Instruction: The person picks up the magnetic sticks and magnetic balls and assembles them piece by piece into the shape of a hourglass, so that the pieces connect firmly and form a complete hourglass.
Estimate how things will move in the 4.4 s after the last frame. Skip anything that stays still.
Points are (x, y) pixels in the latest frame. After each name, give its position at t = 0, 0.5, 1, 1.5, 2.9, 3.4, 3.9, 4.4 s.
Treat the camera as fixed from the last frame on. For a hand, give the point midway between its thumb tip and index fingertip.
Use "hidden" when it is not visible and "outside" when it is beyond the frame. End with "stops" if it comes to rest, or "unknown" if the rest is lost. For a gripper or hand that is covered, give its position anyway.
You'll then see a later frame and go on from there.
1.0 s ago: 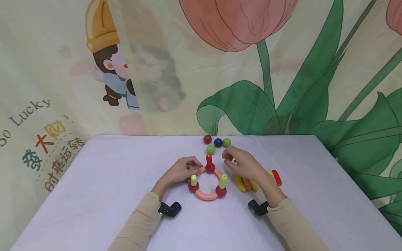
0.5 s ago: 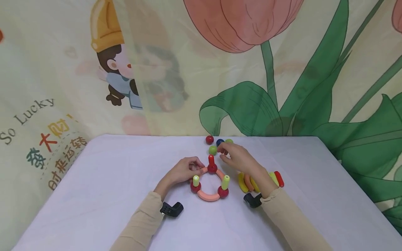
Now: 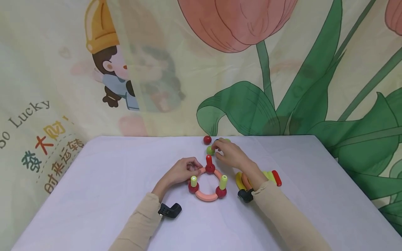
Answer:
green magnetic ball: (210, 150) (210, 150) (212, 151) (214, 151) (225, 159) (227, 166) (226, 172) (226, 172)
left hand: (200, 172) (200, 172) (200, 172) (201, 172) (201, 172) (201, 172) (201, 171) (192, 177)
right hand: (213, 153) (209, 152) (209, 154) (211, 152) (222, 159) (225, 168) (224, 173) (223, 183)

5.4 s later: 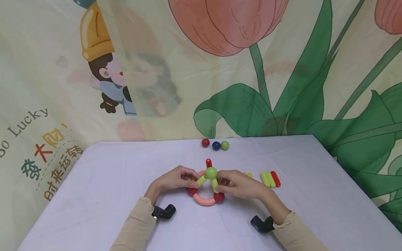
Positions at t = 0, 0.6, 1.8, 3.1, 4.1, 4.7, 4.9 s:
left hand: (198, 186) (198, 185) (197, 186) (199, 173) stops
right hand: (214, 189) (213, 184) (208, 174) (252, 166) (271, 177) stops

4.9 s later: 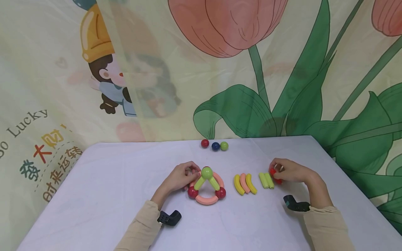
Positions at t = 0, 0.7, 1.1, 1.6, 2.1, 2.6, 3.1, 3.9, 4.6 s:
red magnetic stick: (276, 176) (270, 162) (261, 158) (251, 156) (238, 156) (228, 158) (219, 158) (213, 159) (214, 159)
right hand: (271, 175) (269, 160) (261, 156) (251, 155) (240, 155) (229, 156) (221, 156) (212, 157) (214, 157)

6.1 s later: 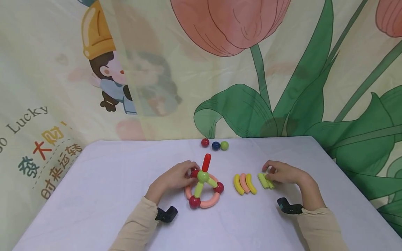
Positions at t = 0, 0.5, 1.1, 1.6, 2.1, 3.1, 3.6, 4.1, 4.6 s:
magnetic assembly with pink ring base: (203, 190) (199, 192) (198, 197) (199, 197) (205, 195) stops
green magnetic ball: (203, 176) (199, 179) (198, 185) (199, 185) (205, 181) stops
red magnetic stick: (206, 162) (201, 164) (195, 170) (196, 171) (201, 168) stops
light green magnetic stick: (269, 181) (270, 181) (268, 175) (255, 167) (242, 164) (226, 163) (218, 167) (214, 168) (212, 167)
left hand: (196, 178) (194, 182) (184, 189) (196, 182) (199, 180) stops
right hand: (264, 176) (265, 179) (265, 173) (256, 164) (241, 160) (226, 160) (219, 163) (215, 164) (210, 164)

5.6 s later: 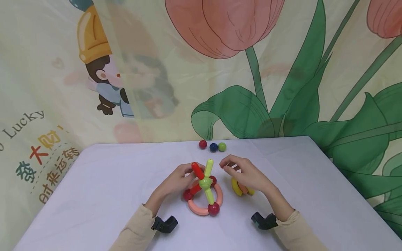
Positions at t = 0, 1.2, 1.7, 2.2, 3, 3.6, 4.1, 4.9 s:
green magnetic ball: (222, 147) (222, 147) (222, 147) (222, 147) (223, 149) (222, 148) (218, 147) (210, 146)
left hand: (201, 172) (208, 183) stops
right hand: (220, 168) (226, 155) (226, 148) (223, 145) (220, 151) (221, 148) (216, 146) (209, 144)

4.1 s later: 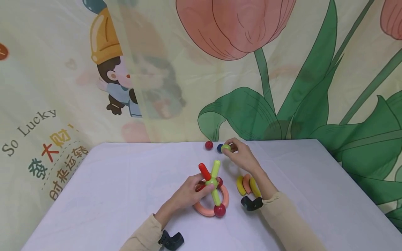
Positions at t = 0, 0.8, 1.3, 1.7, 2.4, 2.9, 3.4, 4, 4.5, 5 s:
green magnetic ball: (225, 149) (218, 147) (212, 149) (207, 151) (200, 157) (199, 159) stops
right hand: (223, 148) (216, 145) (210, 149) (205, 151) (198, 158) (196, 160) (197, 159) (207, 151) (209, 150) (214, 149)

